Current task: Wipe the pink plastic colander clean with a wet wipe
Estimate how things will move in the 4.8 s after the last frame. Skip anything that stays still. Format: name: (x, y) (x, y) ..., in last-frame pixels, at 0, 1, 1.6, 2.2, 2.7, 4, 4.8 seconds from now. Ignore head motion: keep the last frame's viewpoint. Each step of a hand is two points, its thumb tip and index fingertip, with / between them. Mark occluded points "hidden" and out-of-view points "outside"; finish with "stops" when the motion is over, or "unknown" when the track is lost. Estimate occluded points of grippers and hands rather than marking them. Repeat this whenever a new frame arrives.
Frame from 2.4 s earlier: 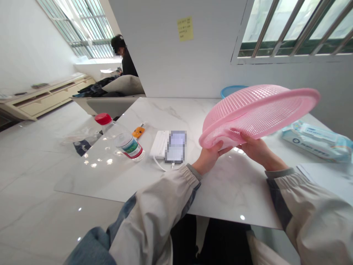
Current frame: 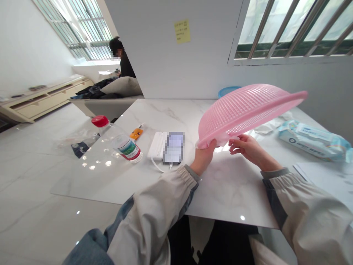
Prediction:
pink plastic colander: (249, 113) (269, 115) (242, 112) (223, 105) (229, 109) (231, 110) (234, 111)
white wet wipe: (224, 144) hidden (232, 137) (218, 138) (226, 138) (231, 137) (236, 135)
left hand: (220, 137)/(216, 135) (222, 137)/(223, 135) (215, 137)/(211, 134) (217, 138)/(212, 131) (218, 136)/(212, 128) (221, 136)/(216, 131) (225, 138)/(222, 133)
right hand: (228, 140)/(230, 141) (228, 136)/(228, 138) (237, 130)/(236, 128) (225, 138)/(223, 146) (233, 134)/(233, 132) (236, 131)/(239, 132) (243, 130)/(246, 126)

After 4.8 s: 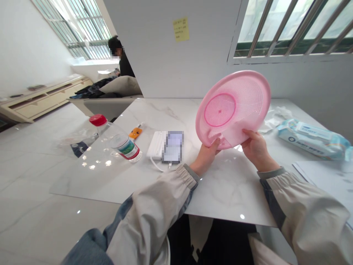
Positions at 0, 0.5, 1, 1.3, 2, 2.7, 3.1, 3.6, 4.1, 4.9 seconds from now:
pink plastic colander: (232, 110) (237, 112) (242, 110) (243, 111) (243, 121) (241, 120) (240, 120) (237, 113) (249, 110) (243, 120)
white wet wipe: (235, 134) (236, 137) (245, 133) (256, 128) (267, 124) (268, 125) (264, 126) (245, 135) (252, 132) (265, 126)
left hand: (223, 137)/(221, 133) (226, 141)/(223, 135) (222, 137)/(216, 130) (209, 131)/(201, 125) (202, 130)/(201, 130) (209, 139)/(207, 141) (214, 144)/(208, 146) (224, 149)/(219, 150) (220, 140)/(216, 140) (207, 136)/(204, 136)
right hand: (241, 130)/(245, 125) (239, 130)/(244, 123) (245, 128)/(252, 121) (253, 126)/(259, 120) (262, 124)/(265, 122) (256, 127)/(262, 124) (253, 128)/(259, 125) (244, 128)/(249, 122) (252, 127)/(258, 120) (257, 126)/(263, 122)

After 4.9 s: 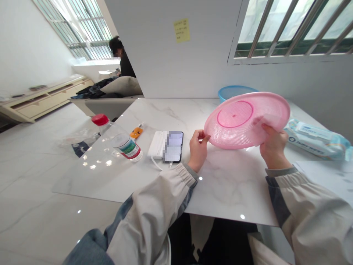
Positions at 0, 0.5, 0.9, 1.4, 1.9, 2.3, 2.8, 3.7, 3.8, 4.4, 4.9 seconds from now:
pink plastic colander: (245, 120) (244, 120) (245, 117) (249, 105) (246, 118) (246, 121) (241, 119) (249, 109) (248, 109) (242, 116) (245, 113)
white wet wipe: (267, 126) (264, 128) (258, 130) (244, 134) (266, 123) (272, 122) (267, 124) (255, 131) (251, 133) (250, 136) (253, 134)
left hand: (209, 136)/(207, 136) (215, 137)/(208, 139) (222, 142)/(211, 143) (232, 146)/(224, 144) (211, 129)/(205, 127) (210, 130)/(207, 123) (212, 133)/(208, 134) (214, 131)/(215, 130) (214, 131)/(214, 126) (210, 141)/(215, 125) (215, 147)/(223, 129)
right hand: (259, 126)/(265, 122) (258, 127)/(263, 122) (256, 129)/(262, 121) (244, 130)/(248, 121) (257, 127)/(263, 122) (264, 125)/(269, 124) (257, 127)/(262, 122) (253, 129)/(260, 120) (250, 130)/(254, 120) (250, 131)/(252, 120) (249, 133)/(254, 121)

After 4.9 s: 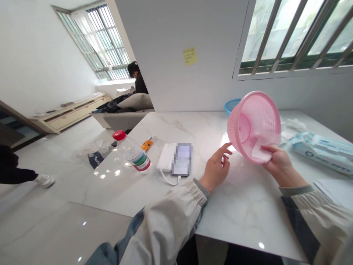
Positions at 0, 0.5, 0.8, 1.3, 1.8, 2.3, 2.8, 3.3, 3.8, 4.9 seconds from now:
pink plastic colander: (254, 127) (250, 131) (248, 132) (246, 125) (250, 129) (252, 127) (252, 130) (252, 126) (256, 127) (249, 123)
white wet wipe: (264, 149) (260, 151) (260, 151) (257, 149) (261, 150) (258, 150) (260, 153) (261, 149) (264, 150) (252, 150)
left hand: (225, 162)/(232, 144) (223, 156)/(224, 140) (225, 158)/(225, 141) (233, 164)/(239, 154) (227, 158)/(227, 141) (228, 157)/(227, 141) (227, 161)/(230, 145) (229, 164)/(235, 148) (223, 151)/(224, 145) (238, 157)/(233, 161)

